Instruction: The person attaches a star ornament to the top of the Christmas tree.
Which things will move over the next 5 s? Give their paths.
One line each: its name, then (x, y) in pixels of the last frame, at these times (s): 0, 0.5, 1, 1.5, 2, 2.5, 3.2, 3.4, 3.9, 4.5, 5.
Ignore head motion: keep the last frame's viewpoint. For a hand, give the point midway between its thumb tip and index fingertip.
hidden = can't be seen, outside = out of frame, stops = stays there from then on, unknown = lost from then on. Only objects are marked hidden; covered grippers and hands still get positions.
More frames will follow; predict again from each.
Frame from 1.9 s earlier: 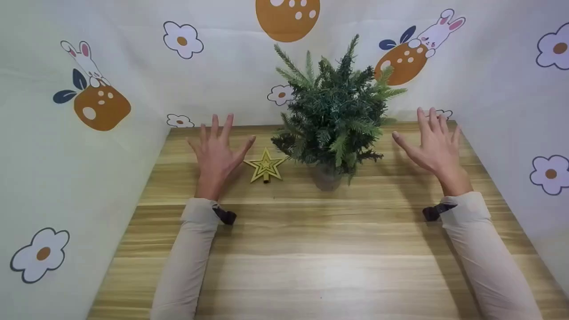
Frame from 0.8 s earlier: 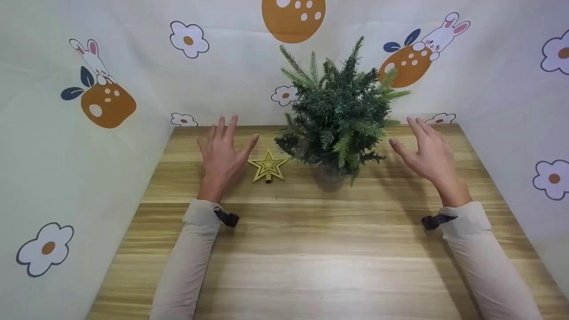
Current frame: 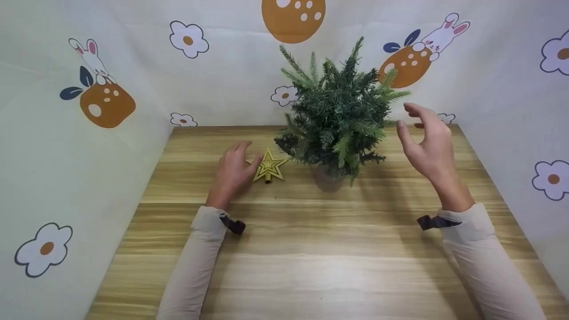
gold star tree topper: (269, 165) (269, 165) (269, 165) (269, 165) (270, 164) (271, 163) (267, 161) (267, 159) (264, 157) (270, 155) (270, 153)
left hand: (254, 150) (257, 165) (258, 166) (259, 167) (259, 168) (259, 169) (258, 165) (258, 164) (255, 159) stops
right hand: (397, 116) (400, 95) (381, 74) (363, 67) (347, 85) (346, 89) stops

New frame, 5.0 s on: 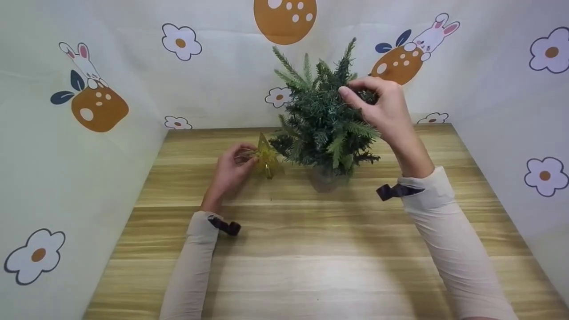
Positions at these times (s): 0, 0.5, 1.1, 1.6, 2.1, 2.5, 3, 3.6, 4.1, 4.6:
gold star tree topper: (265, 155) (257, 139) (244, 120) (241, 112) (243, 106) (251, 102) (263, 90) (269, 79) (283, 69) (294, 57)
left hand: (252, 158) (244, 141) (228, 123) (223, 115) (223, 110) (232, 105) (242, 95) (247, 84) (262, 74) (273, 61)

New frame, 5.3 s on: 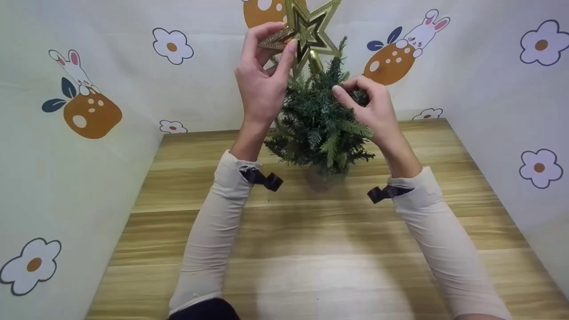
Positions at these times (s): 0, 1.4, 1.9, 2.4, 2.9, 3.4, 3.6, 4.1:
gold star tree topper: (307, 31) (337, 21) (338, 34) stops
left hand: (285, 38) (312, 28) (314, 37) (311, 44) (313, 43) (313, 42) (315, 41) (311, 43)

